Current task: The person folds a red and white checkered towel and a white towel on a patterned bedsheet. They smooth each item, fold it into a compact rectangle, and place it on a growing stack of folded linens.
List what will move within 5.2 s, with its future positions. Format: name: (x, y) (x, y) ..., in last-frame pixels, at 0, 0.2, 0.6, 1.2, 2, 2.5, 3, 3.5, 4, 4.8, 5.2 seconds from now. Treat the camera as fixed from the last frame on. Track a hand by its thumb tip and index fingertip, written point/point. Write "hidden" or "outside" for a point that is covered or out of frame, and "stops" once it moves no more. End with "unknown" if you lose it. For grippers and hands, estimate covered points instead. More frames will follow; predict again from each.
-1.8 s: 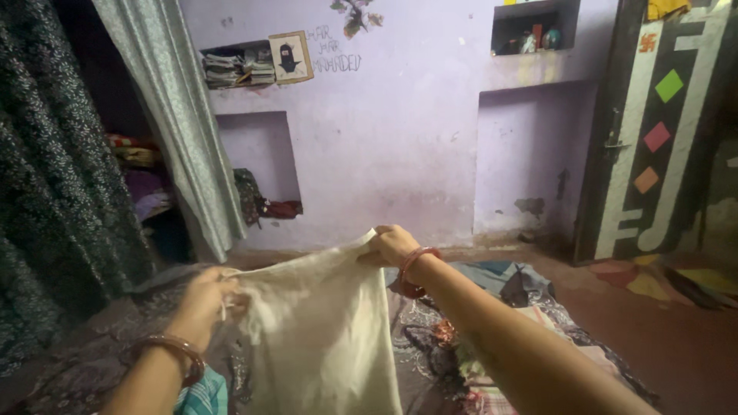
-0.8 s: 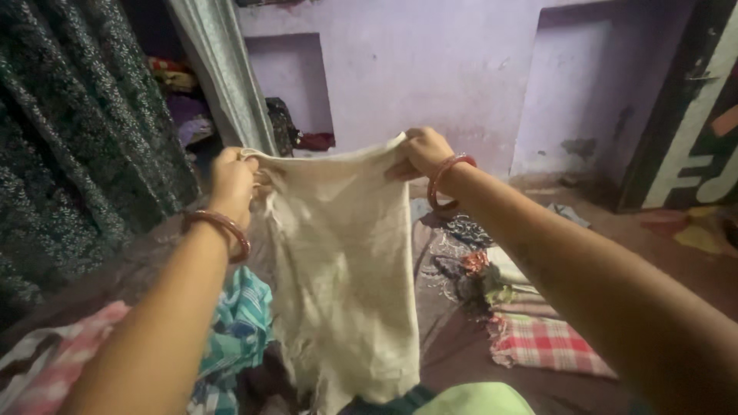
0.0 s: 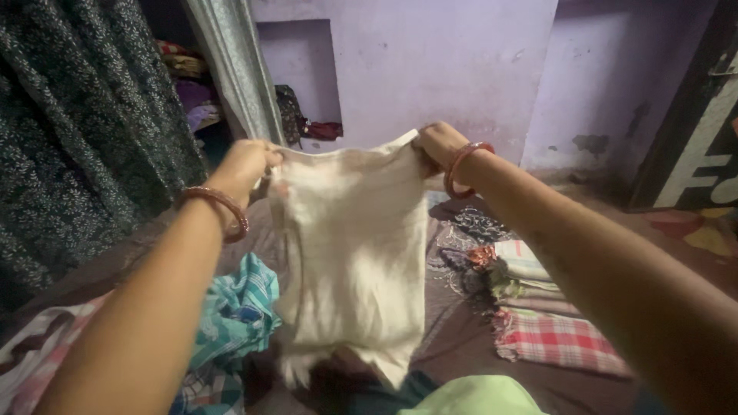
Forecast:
white fringed towel: (352, 256) (349, 268) (345, 269) (334, 184) (353, 290) (353, 291) (353, 310) (358, 300) (356, 286) stops
left hand: (276, 153)/(286, 156) (277, 154)/(286, 158) (281, 160)/(287, 164) (277, 126)/(277, 115) (318, 357)/(323, 352) (309, 366)/(318, 356) (309, 377)/(305, 375) (304, 342)/(302, 337) (320, 323)/(312, 310) (345, 332)/(326, 315) (335, 347)/(334, 319)
right hand: (415, 143)/(415, 153) (412, 147)/(411, 158) (414, 165)/(418, 169) (387, 114)/(387, 111) (420, 337)/(419, 330) (421, 351)/(415, 345) (417, 363)/(412, 356) (419, 322)/(419, 315) (405, 306)/(408, 298) (382, 334)/(398, 308) (415, 335)/(398, 313)

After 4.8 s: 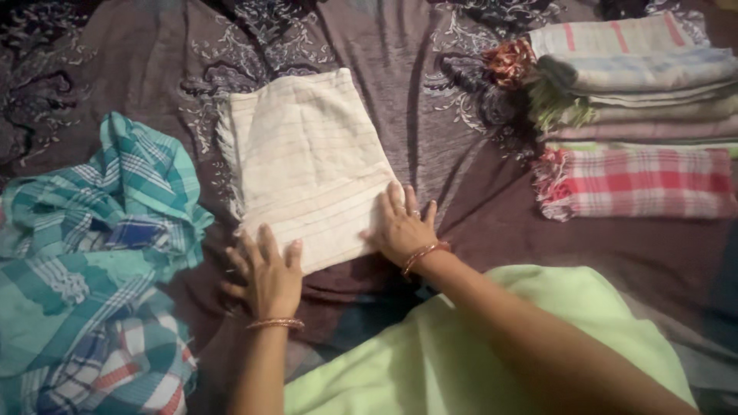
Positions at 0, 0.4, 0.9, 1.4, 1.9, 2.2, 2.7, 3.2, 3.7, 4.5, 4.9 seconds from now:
white fringed towel: (309, 171) (313, 166) (311, 187) (324, 219) (323, 214) (330, 216) (330, 220) (324, 213) (325, 209) (341, 253) (338, 239)
left hand: (306, 244)/(271, 223) (297, 265)/(286, 226) (260, 295)/(273, 261) (272, 301)/(275, 279) (346, 272)/(335, 240) (346, 255)/(330, 227) (341, 261)/(295, 243) (343, 322)/(298, 268) (297, 324)/(298, 293) (262, 295)/(261, 279) (265, 290)/(262, 276)
right hand: (362, 237)/(381, 193) (410, 227)/(380, 199) (420, 239)/(401, 226) (417, 253)/(410, 235) (351, 271)/(351, 233) (354, 253)/(354, 217) (361, 257)/(365, 219) (384, 310)/(380, 245) (424, 272)/(397, 257) (424, 227)/(421, 231) (422, 259)/(426, 252)

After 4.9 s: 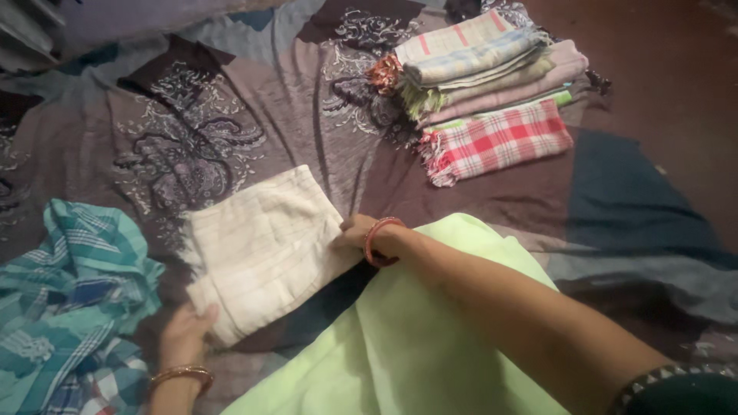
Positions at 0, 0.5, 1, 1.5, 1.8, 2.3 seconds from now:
left hand: (218, 311)/(215, 302) (215, 315)/(193, 298) (292, 285)/(272, 260) (306, 283)/(292, 254) (298, 279)/(284, 251) (291, 248)/(273, 225)
right hand: (336, 246)/(344, 241) (340, 224)/(349, 213) (329, 218)/(328, 202) (301, 267)/(288, 239) (294, 269)/(290, 243) (286, 238)/(281, 216)

